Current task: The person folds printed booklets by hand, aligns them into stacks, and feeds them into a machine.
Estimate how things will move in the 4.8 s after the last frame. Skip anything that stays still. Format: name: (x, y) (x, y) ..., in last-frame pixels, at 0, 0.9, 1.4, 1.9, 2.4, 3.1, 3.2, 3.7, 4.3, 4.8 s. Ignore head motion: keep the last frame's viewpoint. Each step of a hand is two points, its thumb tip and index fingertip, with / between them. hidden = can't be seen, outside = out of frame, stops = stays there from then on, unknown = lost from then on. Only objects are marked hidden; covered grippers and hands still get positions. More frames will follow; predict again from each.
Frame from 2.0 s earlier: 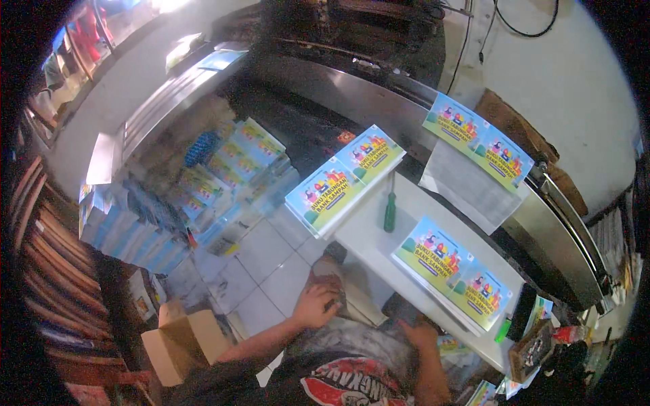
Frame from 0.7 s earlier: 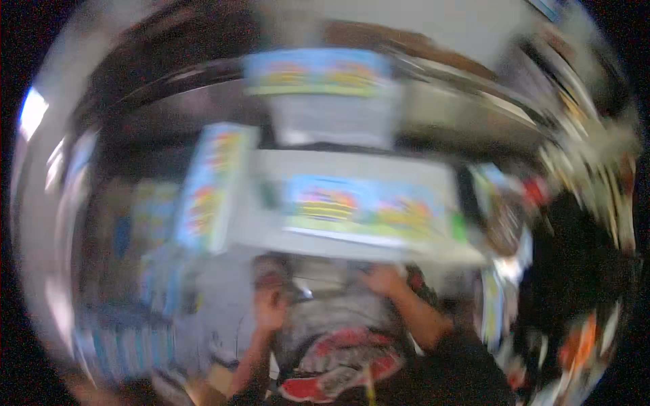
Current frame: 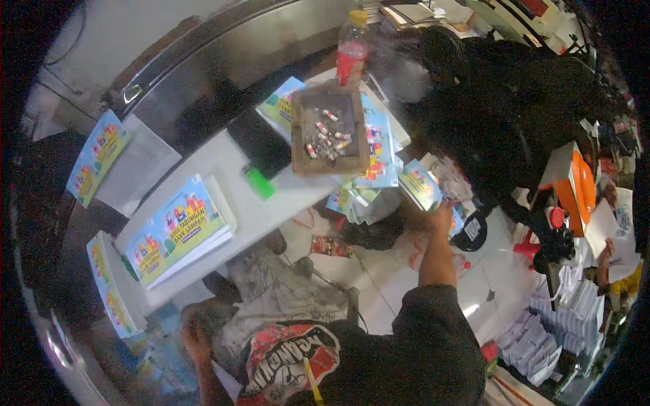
blue and green two-up booklet with white pages: (421, 187) (397, 238) (131, 372) (124, 385) (123, 383) (128, 384) (131, 383) (143, 380) (131, 378) (118, 370)
left hand: (198, 327)/(192, 319) (235, 318)/(231, 310) (212, 373)/(204, 345) (191, 375)/(182, 357) (186, 364)/(175, 341) (176, 366)/(172, 343) (178, 369)/(174, 346) (193, 366)/(187, 346) (182, 368)/(179, 342) (189, 349)/(180, 340)
right hand: (435, 205)/(446, 198) (437, 246)/(434, 237) (213, 360)/(191, 358) (206, 373)/(173, 360) (215, 370)/(170, 331) (196, 320)/(188, 287) (206, 320)/(197, 289) (212, 314)/(203, 295) (202, 330)/(199, 314) (208, 359)/(168, 320)

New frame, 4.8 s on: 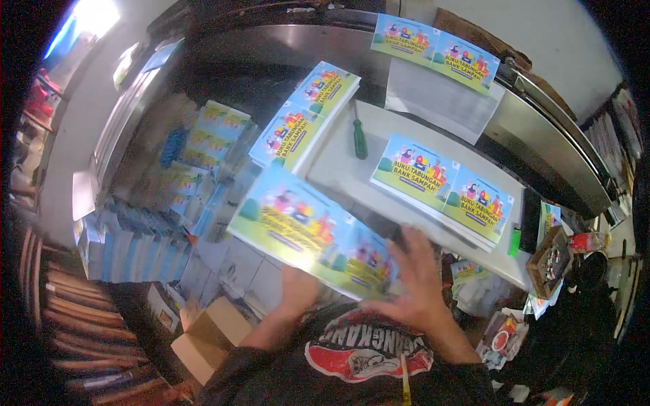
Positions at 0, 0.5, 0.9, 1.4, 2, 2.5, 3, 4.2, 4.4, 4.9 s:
blue and green two-up booklet with white pages: (315, 231) (350, 237) (360, 240) (318, 223) (249, 207) (267, 54) (365, 49) (295, 119) (236, 117) (251, 121)
blue and green two-up printed booklet: (435, 51) (435, 51) (435, 51) (435, 51) (435, 51) (435, 51) (435, 51) (428, 41) (402, 7) (440, 166)
left hand: (326, 259)/(324, 242) (325, 255)/(332, 248) (310, 253)/(323, 249) (253, 249)/(250, 237) (170, 240)/(174, 215) (222, 65)/(225, 59) (309, 56)/(318, 50) (214, 85)/(226, 82) (213, 78)/(221, 76) (207, 80)/(213, 76)
right hand: (371, 300)/(396, 243) (396, 275)/(393, 249) (430, 259)/(417, 244) (381, 306)/(363, 266) (389, 234)/(407, 184) (311, 52)/(316, 46) (399, 75)/(425, 74) (452, 52)/(452, 47) (448, 26)/(441, 22) (442, 188)/(453, 164)

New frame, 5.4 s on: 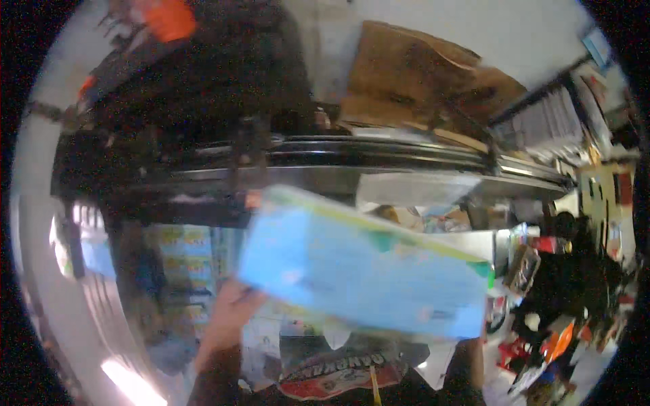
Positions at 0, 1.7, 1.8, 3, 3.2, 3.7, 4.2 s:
blue and green two-up booklet with white pages: (361, 269) (220, 163) (219, 164) (200, 161) (210, 146) (202, 155) (188, 163)
left hand: (269, 284)/(271, 265) (172, 172)/(175, 170) (171, 172)/(173, 170) (149, 163)/(151, 160) (147, 160)/(143, 163) (155, 166)/(147, 167) (154, 178)/(156, 177)
right hand: (482, 282)/(471, 269) (367, 151)/(363, 128) (370, 151)/(366, 128) (409, 142)/(428, 122) (404, 143)/(426, 121) (416, 142)/(432, 126) (422, 138)/(436, 119)

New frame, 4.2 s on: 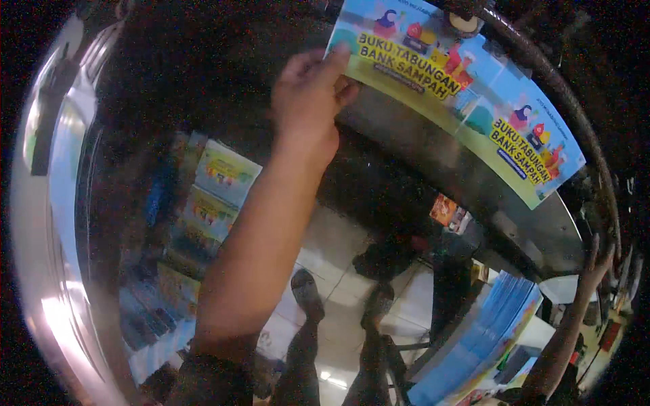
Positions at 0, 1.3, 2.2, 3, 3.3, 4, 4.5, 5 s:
blue and green two-up booklet with white pages: (465, 93) (453, 89) (452, 82) (464, 94) (461, 94) (449, 87) stops
left hand: (343, 53)/(329, 55) (321, 52)/(304, 50) (319, 48)/(303, 45) (338, 51)/(317, 50) (332, 46)/(310, 44) (317, 42)/(307, 34) (328, 49)/(319, 43) (322, 47)/(305, 39)
right hand: (595, 246)/(606, 237) (594, 250)/(601, 245) (591, 253)/(600, 250) (591, 257)/(605, 249) (596, 256)/(606, 248) (599, 259)/(610, 247) stops

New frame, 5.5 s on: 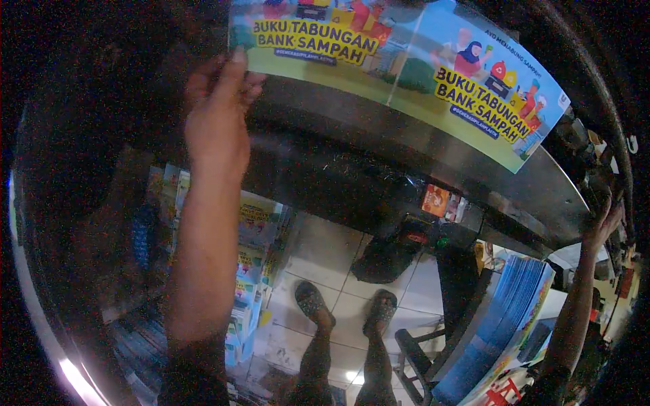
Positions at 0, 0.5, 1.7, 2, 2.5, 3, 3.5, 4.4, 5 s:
blue and green two-up booklet with white pages: (401, 63) (400, 61) (406, 49) stops
left hand: (238, 55)/(226, 58) (238, 54)/(227, 57) (332, 359)/(325, 352) (344, 371)/(339, 365) (348, 351)/(343, 348) (351, 340)/(344, 340) (352, 337)/(342, 341) (352, 351)/(345, 350) (360, 358)/(354, 354)
right hand: (604, 207)/(613, 193) (601, 201)/(612, 188) (602, 186)/(611, 181) (604, 186)/(611, 180) (602, 186)/(609, 186) (599, 192)/(610, 186) (585, 192)/(600, 187) (599, 196)/(607, 182) (588, 211)/(595, 202)

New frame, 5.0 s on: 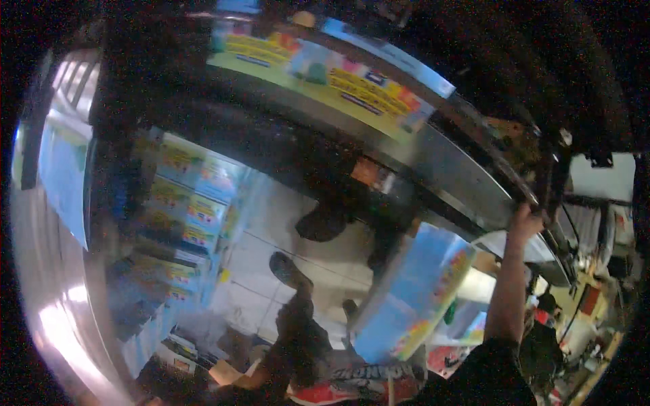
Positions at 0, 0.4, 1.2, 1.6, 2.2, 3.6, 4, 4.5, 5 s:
blue and green two-up booklet with white pages: (325, 76) (325, 76) (325, 76) (332, 54) hidden hidden hidden hidden hidden
left hand: (301, 309)/(297, 305) (305, 310)/(300, 306) (293, 118)/(246, 89) (337, 64)/(278, 27) unknown
right hand: (524, 201)/(535, 195) (541, 199)/(551, 192) (550, 199)/(566, 195) (547, 200)/(565, 200) (539, 208)/(555, 198) (533, 202)/(555, 206) (550, 216)/(563, 217) (533, 211)/(551, 195) (536, 215)/(553, 201)

